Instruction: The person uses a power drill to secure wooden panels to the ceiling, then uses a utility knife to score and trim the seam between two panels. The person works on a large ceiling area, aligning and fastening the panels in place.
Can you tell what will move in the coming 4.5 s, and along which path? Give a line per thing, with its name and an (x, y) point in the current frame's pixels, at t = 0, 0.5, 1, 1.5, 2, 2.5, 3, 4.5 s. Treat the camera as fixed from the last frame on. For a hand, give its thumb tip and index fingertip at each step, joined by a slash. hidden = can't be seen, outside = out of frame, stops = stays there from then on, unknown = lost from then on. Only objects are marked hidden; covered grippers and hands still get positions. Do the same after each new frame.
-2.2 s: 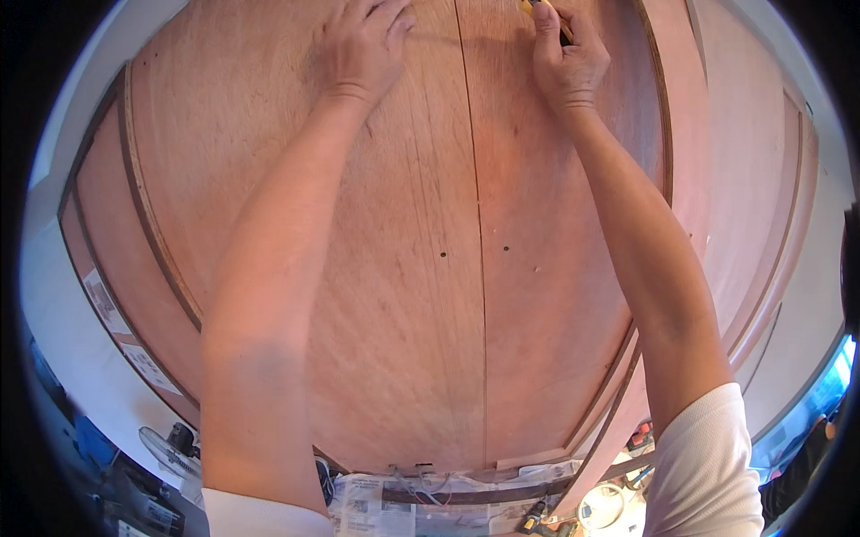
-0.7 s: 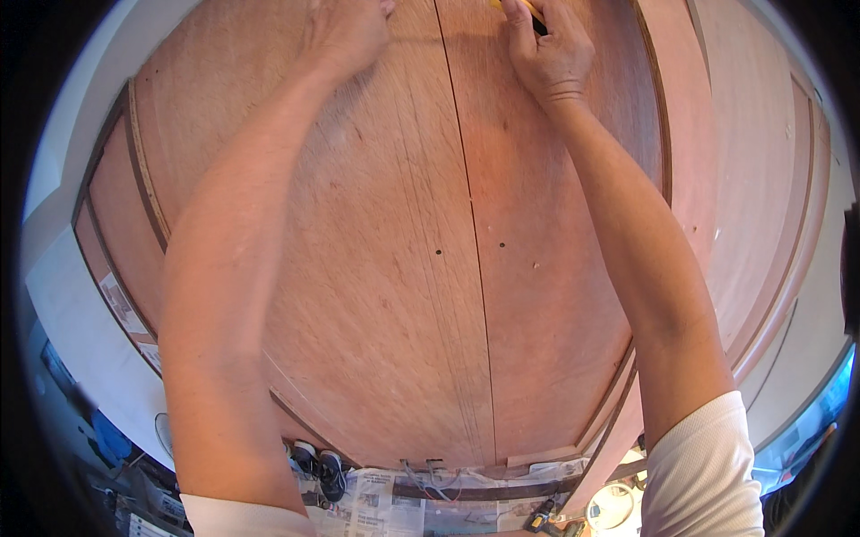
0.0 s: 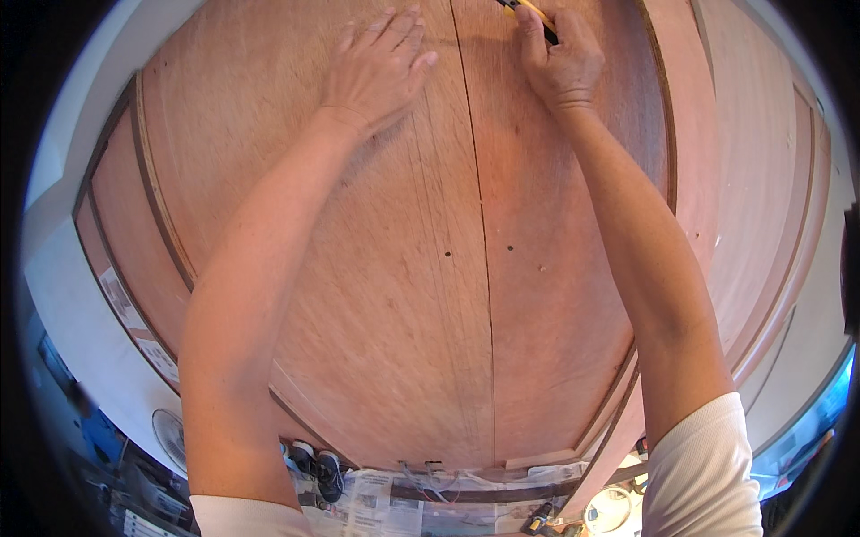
yellow and black utility knife: (521, 5) (496, 6) (481, 3) (486, 10) (485, 10) (483, 17) (482, 8) (495, 12)
left hand: (424, 44)/(420, 9) (406, 21)/outside (391, 17)/outside (387, 19)/outside (396, 23)/outside (399, 36)/(407, 0) (381, 28)/outside (375, 25)/outside
right hand: (525, 8)/(543, 19) (502, 17)/(522, 11) (493, 2)/(518, 8) (494, 1)/(518, 5) (493, 1)/(521, 8) (490, 12)/(518, 15) outside/(515, 6) (505, 6)/(530, 12)

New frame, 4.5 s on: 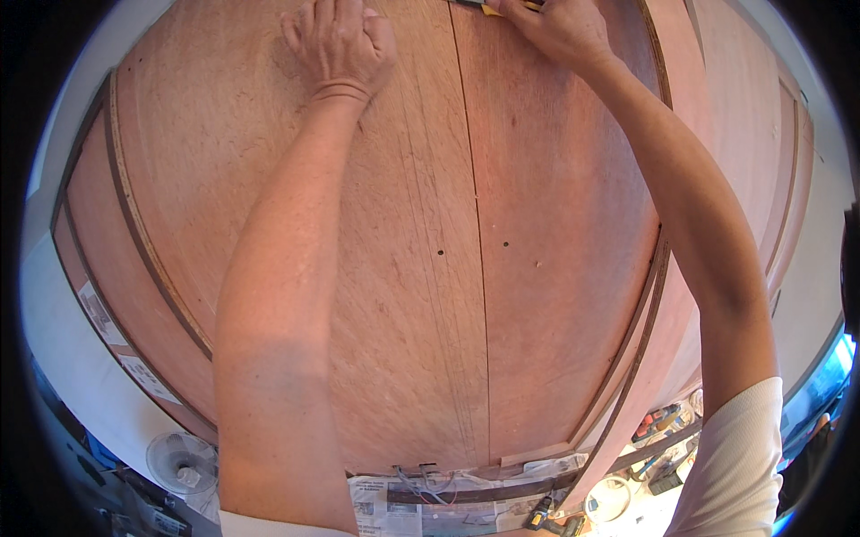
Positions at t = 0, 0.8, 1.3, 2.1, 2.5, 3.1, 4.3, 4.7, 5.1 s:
yellow and black utility knife: (490, 5) (558, 11) (557, 20) (557, 25) (488, 58) (496, 56) (480, 60) (485, 72) (487, 96)
left hand: (367, 15)/outside (404, 25)/outside (415, 16)/outside (427, 133)/(428, 79) (408, 153)/(416, 119) (396, 135)/(393, 102) (414, 37)/(384, 51) (415, 50)/(371, 64) (418, 74)/(379, 77)
right hand: outside/(525, 7) outside/(554, 7) outside/(552, 10) outside/(548, 7) (496, 66)/(516, 58) (509, 59)/(528, 58) (491, 62)/(522, 64) (493, 64)/(519, 65) (500, 96)/(524, 98)

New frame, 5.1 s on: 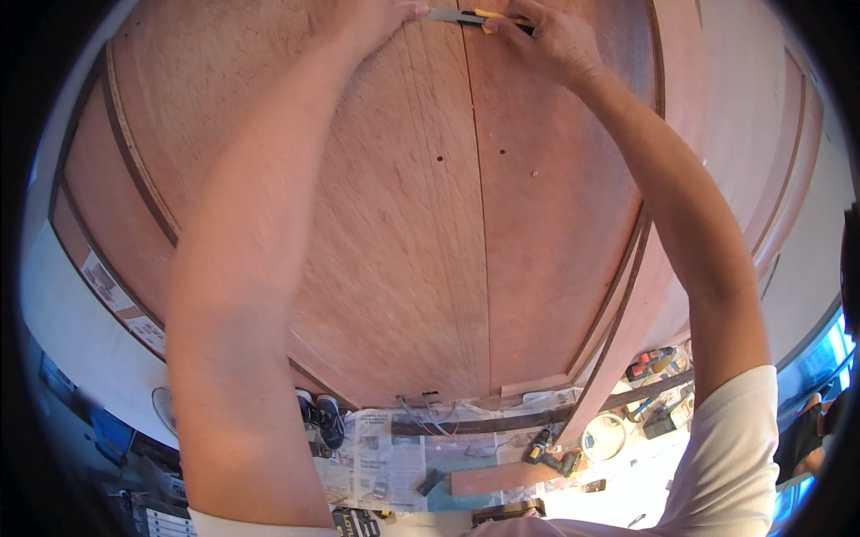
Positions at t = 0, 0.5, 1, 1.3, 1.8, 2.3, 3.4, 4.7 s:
yellow and black utility knife: (482, 20) outside outside outside (483, 41) outside (484, 10) (484, 31)
left hand: (415, 2)/(379, 6) outside outside outside (423, 34)/(376, 38) outside (425, 6)/(368, 8) (426, 35)/(365, 11)
right hand: (495, 20)/(518, 23) outside outside outside (490, 48)/(513, 40) outside (493, 21)/(515, 22) (499, 39)/(519, 36)

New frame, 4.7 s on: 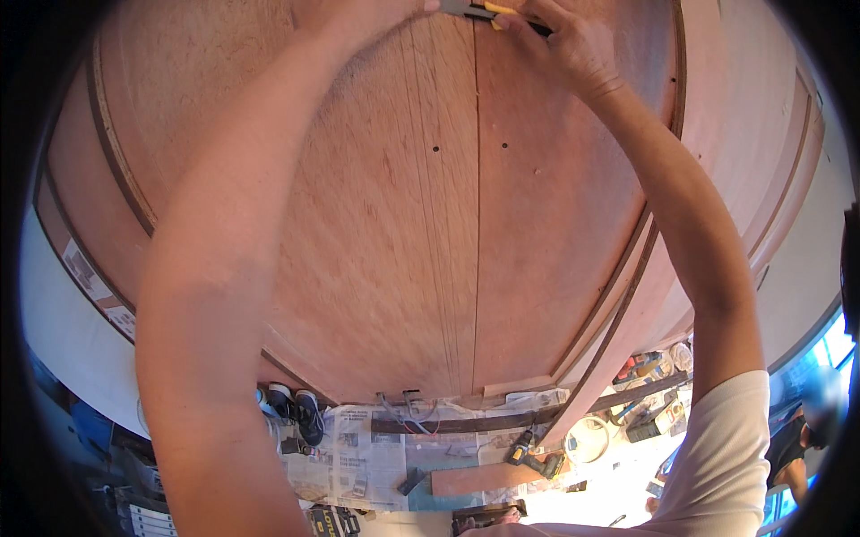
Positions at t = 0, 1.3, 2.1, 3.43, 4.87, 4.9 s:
yellow and black utility knife: (492, 12) (534, 463) (559, 463) (561, 489) (533, 52) (552, 20)
left hand: (428, 12)/outside (466, 91)/(418, 38) (415, 3)/outside (422, 118)/(351, 83) (358, 71)/(322, 26) (366, 80)/(334, 29)
right hand: (508, 22)/(529, 22) (541, 473)/(543, 476) (567, 466)/(566, 477) (570, 488)/(564, 493) (541, 53)/(561, 52) (549, 41)/(570, 42)

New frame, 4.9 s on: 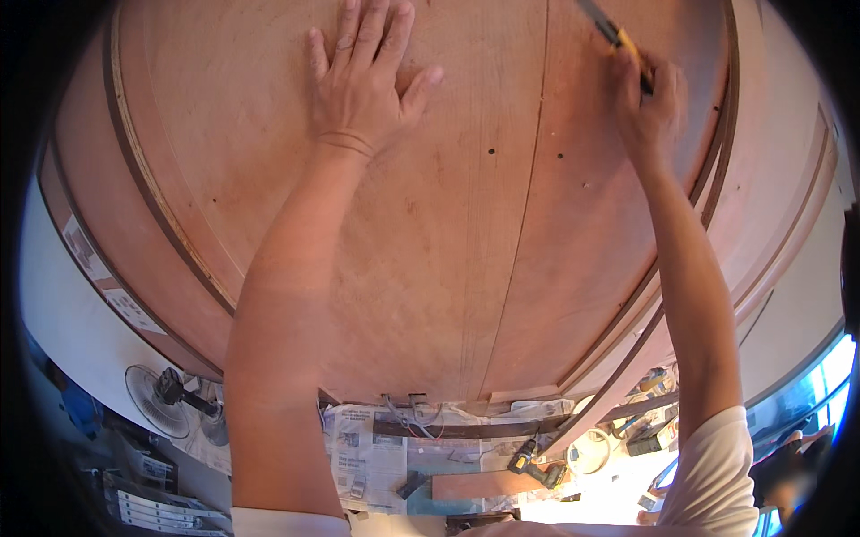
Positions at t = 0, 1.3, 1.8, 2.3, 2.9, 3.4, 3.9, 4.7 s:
yellow and black utility knife: (619, 39) hidden (499, 49) (499, 51) (504, 50) (505, 57) (516, 51) (501, 99)
left hand: (428, 70)/(399, 10) (390, 29)/outside (379, 43)/(382, 4) (367, 46)/(374, 8) (325, 39)/(320, 8) (323, 37)/(321, 7) (326, 35)/(322, 5) (332, 36)/(327, 7)
right hand: (616, 60)/(633, 63) (642, 29)/(652, 37) (507, 56)/(528, 47) (516, 54)/(541, 55) (517, 52)/(544, 54) (516, 51)/(546, 55) (529, 51)/(552, 50) (520, 99)/(533, 82)

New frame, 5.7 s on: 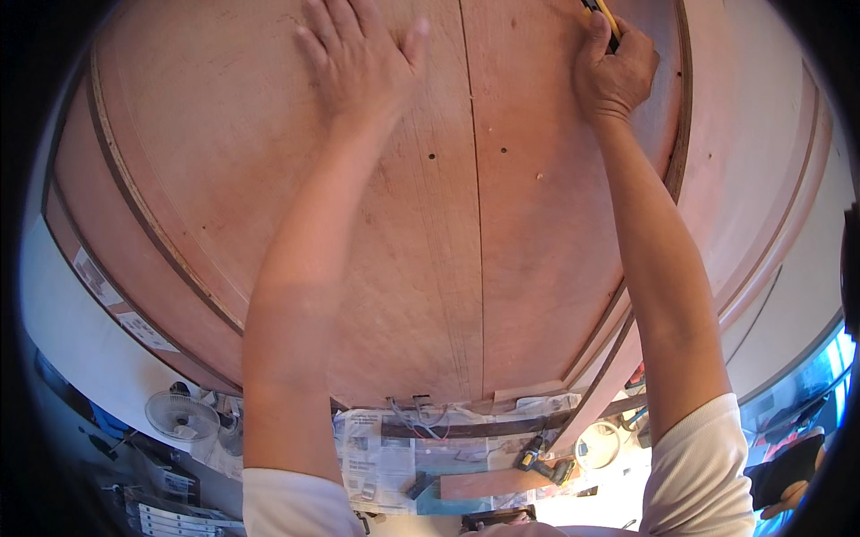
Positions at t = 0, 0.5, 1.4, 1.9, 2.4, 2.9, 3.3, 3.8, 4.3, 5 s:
yellow and black utility knife: (599, 7) (598, 9) (594, 10) (588, 10) (584, 12) outside outside outside outside outside
left hand: (423, 23)/outside (473, 118)/(467, 52) outside outside outside outside outside outside outside (436, 18)/outside
right hand: (589, 15)/(609, 21) (586, 18)/(607, 25) (586, 17)/(602, 26) (582, 19)/(602, 28) (579, 22)/(598, 28) outside outside outside outside outside

